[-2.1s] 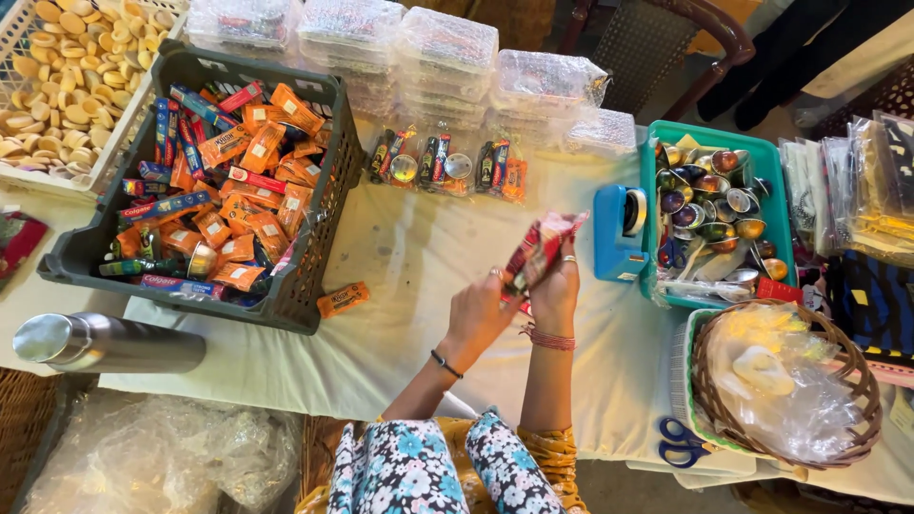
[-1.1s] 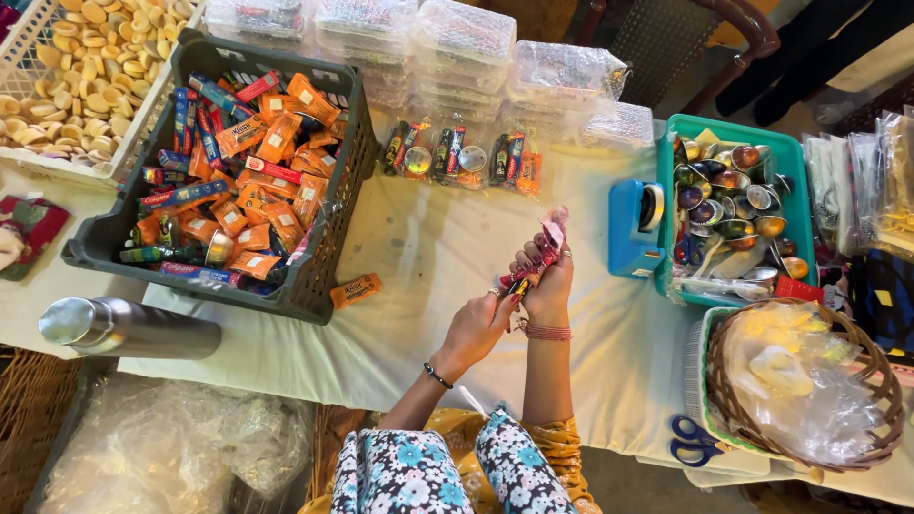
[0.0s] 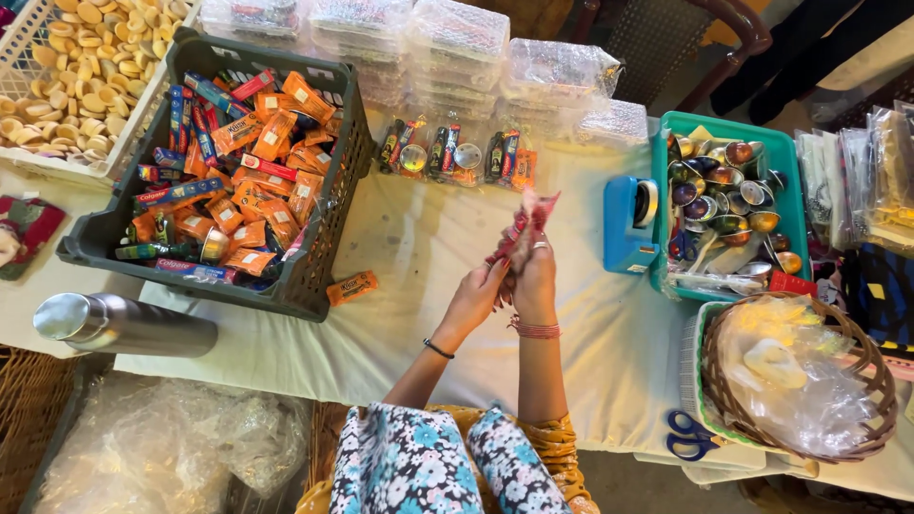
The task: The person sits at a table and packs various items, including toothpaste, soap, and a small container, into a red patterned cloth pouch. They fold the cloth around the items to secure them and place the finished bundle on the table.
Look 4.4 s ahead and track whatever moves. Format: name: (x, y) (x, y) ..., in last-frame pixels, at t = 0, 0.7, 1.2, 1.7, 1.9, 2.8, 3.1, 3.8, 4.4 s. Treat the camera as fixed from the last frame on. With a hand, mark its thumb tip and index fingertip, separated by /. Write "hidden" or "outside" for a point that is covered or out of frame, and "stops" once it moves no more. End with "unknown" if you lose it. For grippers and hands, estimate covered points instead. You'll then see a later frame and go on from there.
red patterned cloth: (526, 228) (511, 225) (532, 239) (486, 222) (472, 250) (558, 242) (511, 229) (575, 265) (561, 224)
small dark green tube: hidden hidden (512, 286) (462, 249) (453, 230) (532, 286) (511, 271) (549, 277) (549, 277)
left hand: (504, 261)/(509, 287) (506, 263)/(500, 286) (498, 286)/(506, 315) (481, 245)/(462, 236) (458, 232)/(442, 209) (528, 310)/(513, 294) (518, 293)/(490, 288) (372, 298)/(355, 272) (365, 293)/(344, 288)
right hand: (545, 226)/(526, 223) (522, 235)/(509, 229) (543, 227)/(530, 235) (505, 248)/(497, 228) (488, 255)/(472, 244) (582, 231)/(558, 230) (540, 230)/(517, 226) (579, 274)/(580, 266) (611, 230)/(569, 212)

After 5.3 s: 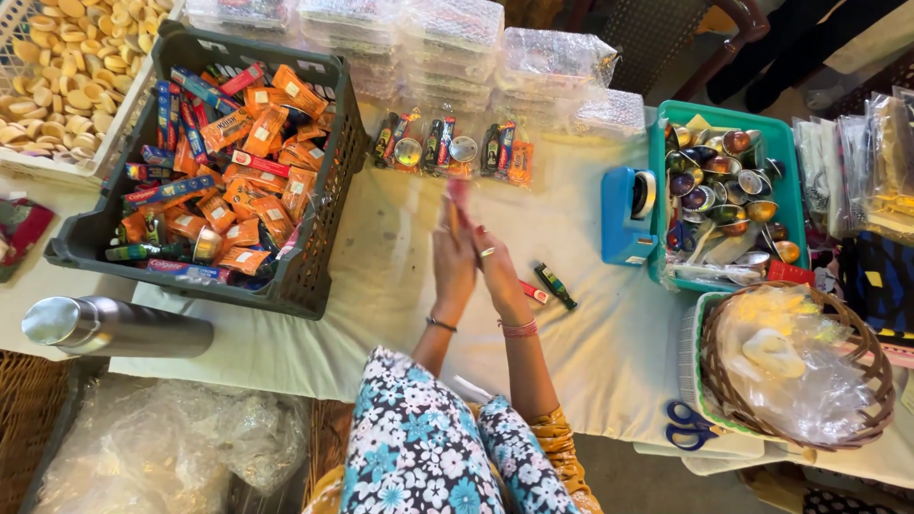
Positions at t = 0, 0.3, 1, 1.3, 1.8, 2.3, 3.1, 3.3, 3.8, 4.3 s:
red patterned cloth: (458, 204) (466, 189) (478, 238) (488, 231) (461, 247) (461, 250) (436, 249) (458, 228) (450, 232) (445, 238)
orange soap packet: (451, 218) hidden hidden hidden hidden (479, 239) (469, 235) hidden hidden hidden
left hand: (467, 226)/(455, 203) (466, 229)/(458, 205) (439, 223)/(470, 224) (424, 225)/(473, 220) (424, 222)/(465, 228) (429, 228)/(465, 231) (408, 224)/(456, 222) (417, 221)/(467, 223) (408, 220)/(464, 222) (392, 220)/(452, 223)
right hand: (485, 229)/(466, 221) (476, 233)/(462, 209) (459, 267)/(468, 245) (460, 263)/(469, 234) (456, 274)/(461, 249) (446, 286)/(445, 263) (448, 282)/(444, 252) (454, 263)/(461, 229) (450, 261)/(463, 222) (449, 267)/(459, 230)

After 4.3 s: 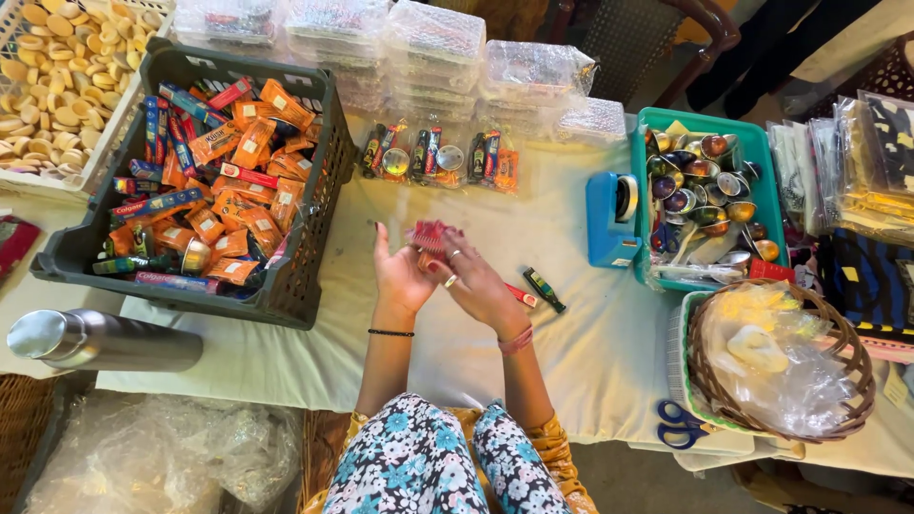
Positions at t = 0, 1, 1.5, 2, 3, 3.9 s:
red patterned cloth: (431, 238) (451, 236) (488, 231) (426, 256) (464, 244) (447, 251)
orange soap packet: hidden (449, 258) (472, 254) hidden hidden hidden
left hand: (379, 223)/(438, 224) (399, 227)/(420, 230) (459, 242)/(479, 237) (408, 228)/(452, 221) (417, 229)/(472, 229) (414, 225)/(466, 218)
right hand: (436, 266)/(445, 230) (463, 249)/(459, 235) (503, 245)/(500, 220) (442, 257)/(433, 238) (459, 250)/(449, 231) (457, 256)/(446, 231)

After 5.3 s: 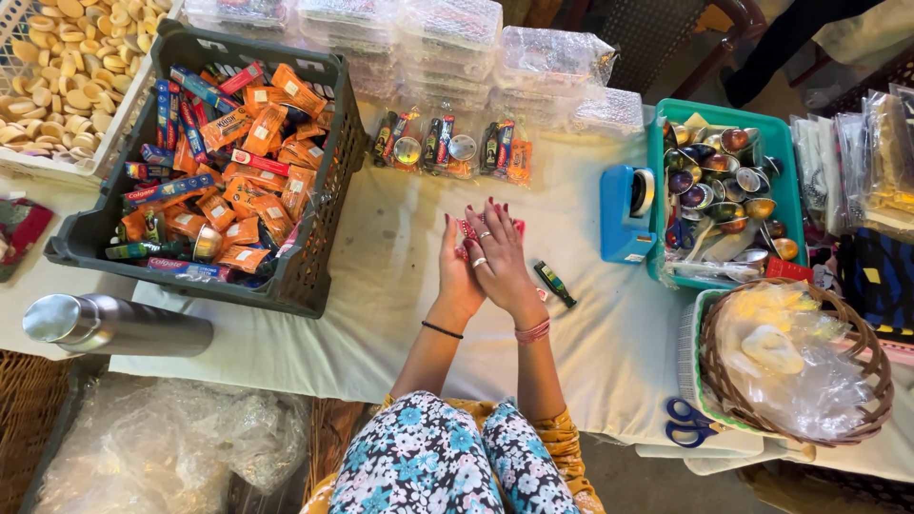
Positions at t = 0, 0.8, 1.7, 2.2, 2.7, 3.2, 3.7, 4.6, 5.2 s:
red patterned cloth: (486, 233) (519, 229) (504, 238) (536, 234) (518, 234) (519, 229) (515, 234) stops
orange soap packet: hidden (503, 266) (494, 281) (495, 262) (470, 229) (498, 265) stops
left hand: (445, 218)/(493, 206) (500, 249)/(504, 243) (501, 262)/(497, 249) (503, 267)/(492, 242) (466, 232)/(455, 227) (505, 262)/(492, 255) (504, 266)/(493, 255) (507, 263)/(494, 247) (504, 253)/(489, 239)
right hand: (473, 244)/(476, 207) (522, 221)/(521, 235) (503, 237)/(503, 239) (560, 215)/(532, 225) (546, 220)/(520, 203) (525, 219)/(510, 227) (519, 222)/(514, 209) (530, 214)/(521, 196) (526, 215)/(522, 190)

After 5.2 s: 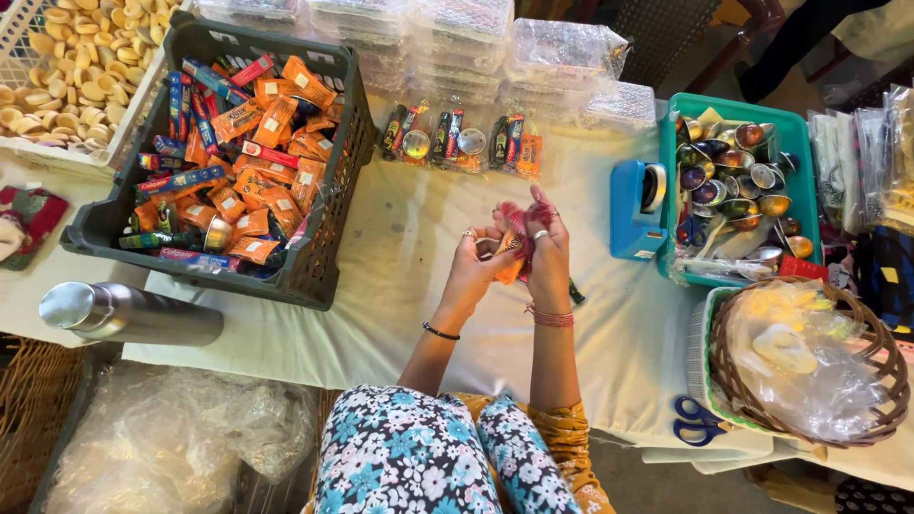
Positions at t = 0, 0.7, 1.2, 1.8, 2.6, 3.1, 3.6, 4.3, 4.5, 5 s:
red patterned cloth: (523, 226) (523, 218) (523, 218) (537, 226) (458, 229) (462, 236) (466, 237) (464, 250) (464, 250) (510, 222)
orange soap packet: (508, 260) (506, 262) (503, 271) (471, 234) (447, 219) (471, 219) (469, 220) (440, 224) (440, 223) (474, 229)
left hand: (515, 251)/(500, 236) (513, 251)/(495, 232) (515, 265)/(497, 243) (477, 225)/(479, 225) (420, 214)/(466, 209) (424, 215)/(471, 215) (436, 214)/(475, 213) (430, 220)/(450, 200) (432, 222)/(444, 202) (471, 230)/(470, 219)
right hand: (538, 212)/(534, 187) (526, 218)/(527, 189) (521, 221)/(525, 190) (544, 230)/(557, 214) (474, 266)/(452, 239) (471, 266)/(452, 243) (472, 260)/(461, 245) (471, 252)/(466, 234) (467, 257)/(462, 234) (521, 214)/(505, 214)

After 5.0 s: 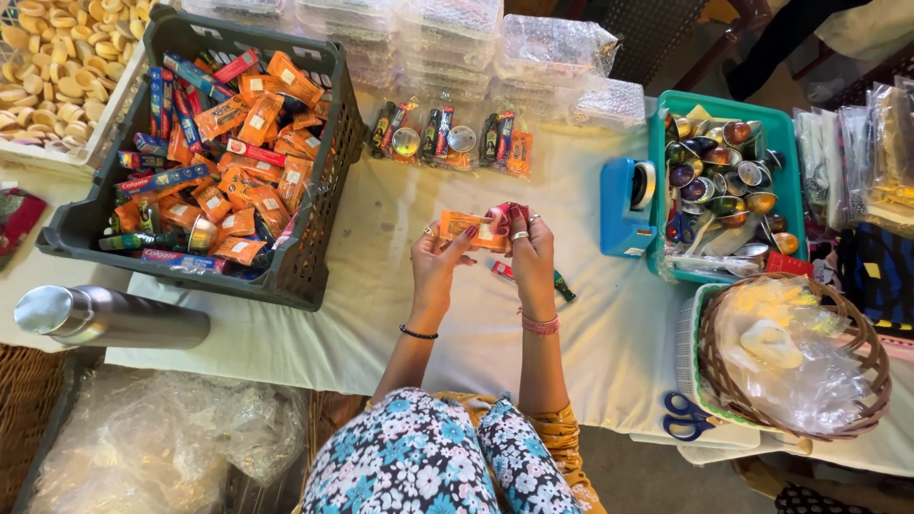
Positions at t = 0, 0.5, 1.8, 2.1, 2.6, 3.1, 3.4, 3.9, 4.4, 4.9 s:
red patterned cloth: (504, 221) (505, 224) (488, 240) (485, 236) (505, 227) (530, 215) (475, 263) (406, 258) stops
orange soap packet: (468, 228) (483, 246) (449, 225) (448, 224) (466, 221) (462, 230) (455, 240) (466, 270) (484, 277) (471, 275)
small dark green tube: (563, 287) (563, 287) (563, 287) (563, 287) (563, 287) (563, 287) (563, 287) (550, 262) (525, 260) (513, 257)
small red toothpaste box: (506, 271) (506, 271) (506, 271) (506, 271) (506, 271) (506, 271) (506, 271) (519, 268) (509, 257) (494, 250)
left hand: (465, 230)/(464, 218) (483, 243)/(473, 233) (447, 226)/(450, 216) (448, 225)/(447, 216) (460, 228)/(452, 221) (463, 237)/(441, 224) (450, 243)/(444, 233) (458, 267)/(453, 262) (478, 286)/(472, 277) (446, 294)/(448, 288)
right hand: (515, 213)/(499, 213) (514, 212)/(501, 218) (495, 241)/(482, 243) (491, 246)/(481, 237) (510, 231)/(499, 227) (531, 217)/(521, 208) (485, 271)/(472, 265) (533, 268)/(556, 256) (523, 265)/(537, 258) (700, 250)/(697, 243)

